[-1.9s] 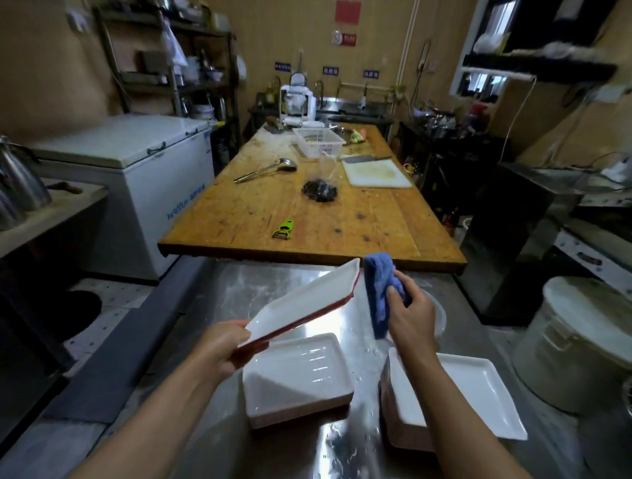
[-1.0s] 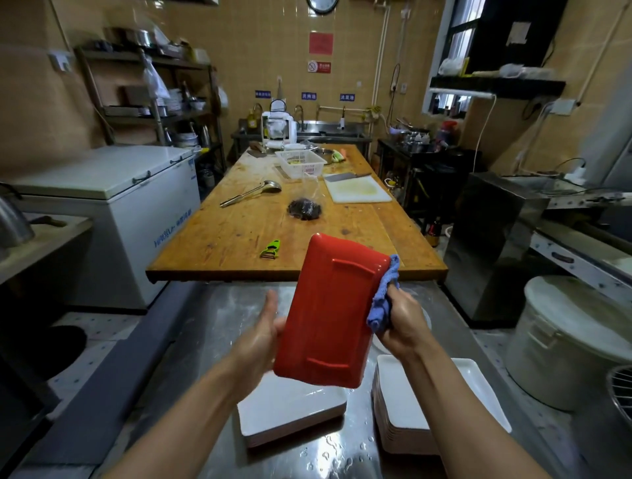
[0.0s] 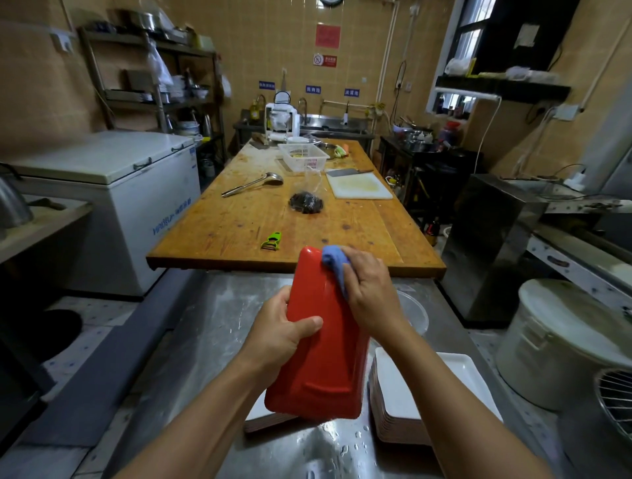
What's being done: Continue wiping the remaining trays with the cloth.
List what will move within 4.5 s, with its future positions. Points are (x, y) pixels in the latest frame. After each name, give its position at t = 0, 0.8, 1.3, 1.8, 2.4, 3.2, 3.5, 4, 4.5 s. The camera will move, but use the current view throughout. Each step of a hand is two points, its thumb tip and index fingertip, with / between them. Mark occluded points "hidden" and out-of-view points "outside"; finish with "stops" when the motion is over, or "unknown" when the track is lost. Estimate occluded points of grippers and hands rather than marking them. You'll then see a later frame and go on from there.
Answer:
blue cloth: (336, 263) (378, 303) (388, 289) (353, 300) (338, 282) (401, 337) (457, 349) (533, 376) (556, 395)
red and white rectangular tray: (321, 338) (324, 294) (336, 304) (330, 288) (328, 315) (331, 309) (358, 299) (415, 357) (432, 379)
left hand: (324, 322)/(319, 296) (323, 282)/(317, 267) (279, 266)/(307, 274) (292, 271)/(317, 275) (292, 281)/(316, 287) (287, 289)/(296, 291) (358, 300)/(356, 285) (450, 391)/(459, 374) (468, 454)/(469, 431)
right hand: (342, 263)/(334, 246) (375, 306)/(378, 285) (393, 296)/(388, 278) (354, 323)/(352, 296) (343, 292)/(342, 268) (403, 345)/(405, 321) (463, 349)/(466, 331) (543, 376)/(550, 363) (567, 396)/(571, 386)

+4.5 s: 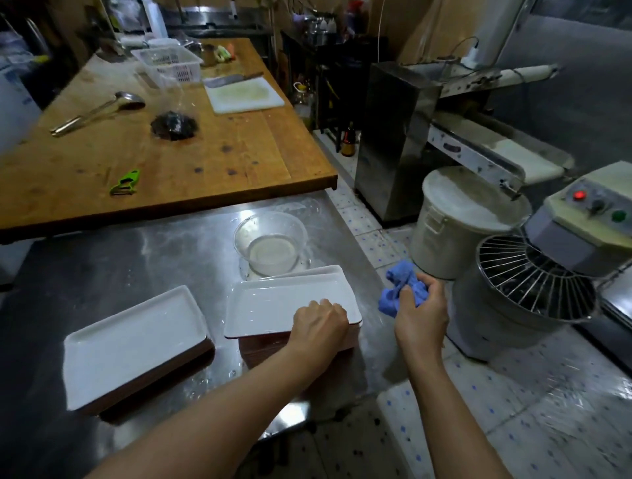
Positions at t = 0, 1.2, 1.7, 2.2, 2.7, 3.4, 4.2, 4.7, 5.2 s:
blue cloth: (402, 287) (318, 300) (262, 310) (281, 316) (176, 318) (163, 309) (83, 367) (129, 366) (176, 302)
left hand: (325, 365)/(322, 346) (245, 332)/(228, 304) (247, 340)/(237, 315) (247, 338)/(239, 316) (144, 362)/(126, 335) (71, 397)/(74, 360) (73, 397)/(79, 360) (79, 383)/(74, 367) (80, 385)/(71, 370)
right hand: (410, 286)/(415, 275) (323, 306)/(323, 288) (273, 325)/(256, 306) (298, 327)/(280, 309) (192, 322)/(176, 313) (162, 323)/(164, 295) (89, 385)/(81, 370) (136, 372)/(140, 376) (176, 315)/(173, 293)

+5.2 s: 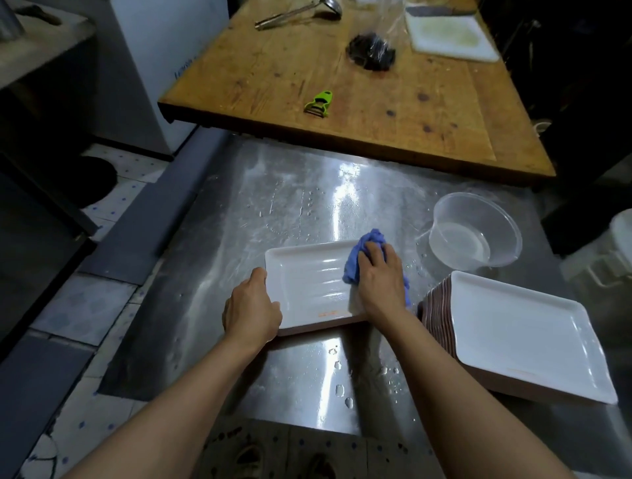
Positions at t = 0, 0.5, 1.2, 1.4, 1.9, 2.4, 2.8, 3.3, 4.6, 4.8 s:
blue cloth: (363, 257) (322, 295) (393, 287) (413, 289) (448, 283) (492, 218) (478, 131) (518, 147) (601, 199) (575, 208)
red and white rectangular tray: (326, 284) (326, 284) (326, 284) (327, 282) (336, 271) (401, 254) (425, 290) (441, 256) (459, 223) (444, 221)
left hand: (269, 299)/(263, 281) (270, 297)/(264, 279) (325, 300)/(317, 272) (335, 312)/(335, 308) (336, 296)/(340, 298) (368, 224)/(377, 236) (393, 217)/(403, 236) (378, 211)/(395, 226) (405, 163)/(419, 171) (385, 168)/(400, 177)
right hand: (362, 271)/(361, 246) (326, 314)/(306, 298) (408, 290)/(400, 287) (427, 308)/(414, 316) (469, 302)/(454, 304) (510, 234)/(498, 204) (439, 141)/(432, 93) (554, 129)/(540, 99) (592, 190)/(585, 142) (568, 220)/(566, 165)

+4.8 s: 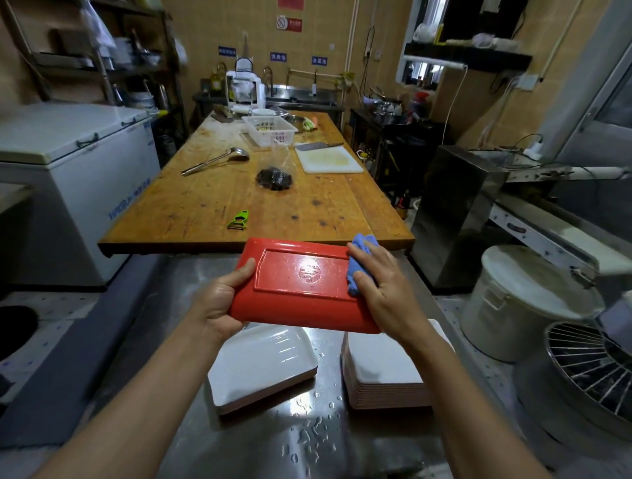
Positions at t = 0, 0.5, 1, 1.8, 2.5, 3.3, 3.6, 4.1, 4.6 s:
blue cloth: (358, 262) (353, 280) (317, 260) (371, 314) (434, 328) (485, 397) (475, 400) (487, 401) (463, 376)
red and white rectangular tray: (306, 283) (313, 274) (313, 283) (305, 275) (353, 300) (409, 341) (402, 348) (401, 348) (388, 348)
left hand: (261, 262)/(271, 265) (270, 256)/(293, 262) (262, 267)/(280, 262) (248, 264)/(267, 262) (326, 318)/(326, 316) (347, 344)/(353, 324) (361, 351)/(361, 333) (359, 351)/(355, 335) (364, 348)/(343, 321)
right hand: (356, 269)/(349, 242) (300, 307)/(299, 267) (268, 266)/(260, 234) (378, 276)/(365, 280) (440, 259)/(414, 296) (475, 365)/(480, 364) (463, 369)/(470, 368) (476, 361)/(480, 369) (464, 342)/(463, 348)

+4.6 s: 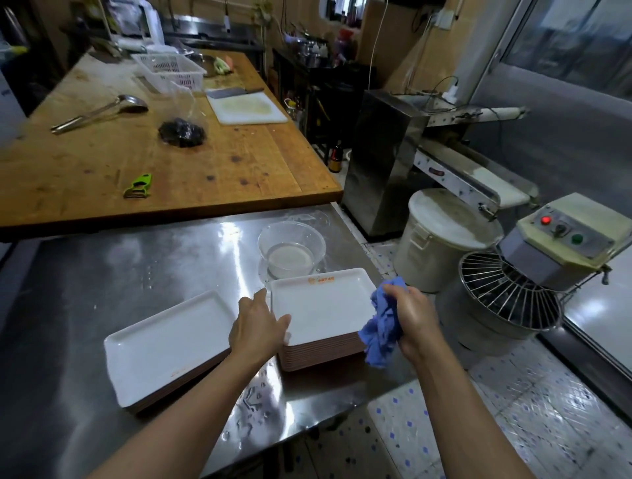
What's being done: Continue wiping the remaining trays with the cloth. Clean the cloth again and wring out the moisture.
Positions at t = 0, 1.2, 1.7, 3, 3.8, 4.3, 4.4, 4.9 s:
blue cloth: (382, 324) (276, 218) (288, 206) (292, 211) (295, 219) (299, 226) (304, 225) (297, 223)
left hand: (287, 312)/(264, 288) (262, 188)/(259, 186) (277, 185)/(278, 185) (277, 197)/(283, 205) (288, 204)/(293, 222) (289, 215)/(287, 221) (300, 214)/(293, 217) (297, 213)/(287, 219)
right hand: (383, 290)/(381, 296) (271, 212)/(282, 191) (282, 218)/(286, 201) (306, 200)/(304, 190) (296, 207)/(298, 217) (306, 202)/(291, 223) (304, 215)/(296, 221) (296, 211)/(297, 222)

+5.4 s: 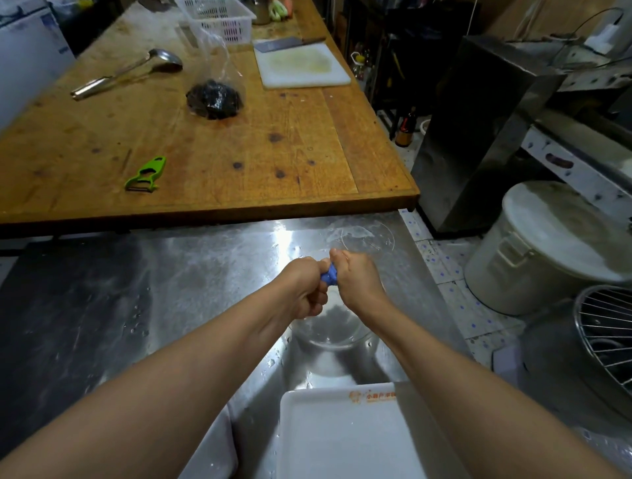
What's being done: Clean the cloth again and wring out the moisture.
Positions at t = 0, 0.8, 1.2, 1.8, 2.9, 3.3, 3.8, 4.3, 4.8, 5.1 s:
blue cloth: (330, 275) (346, 278) (352, 278) (338, 270) (339, 263) (357, 283) (342, 273) (327, 267) (329, 269) (331, 261)
left hand: (326, 263)/(322, 270) (336, 272)/(330, 265) (351, 278)/(346, 272) (329, 265)/(332, 271) (332, 255)/(335, 265) (331, 277)/(345, 268) (338, 263)/(328, 266) (323, 264)/(325, 265) (328, 268)/(324, 268) (331, 251)/(324, 256)
right hand: (336, 249)/(335, 273) (343, 267)/(334, 271) (336, 258)/(349, 284) (339, 243)/(346, 277) (350, 226)/(338, 263) (342, 261)/(334, 272) (339, 261)/(321, 264) (338, 240)/(341, 265) (340, 242)/(337, 263) (340, 230)/(338, 257)

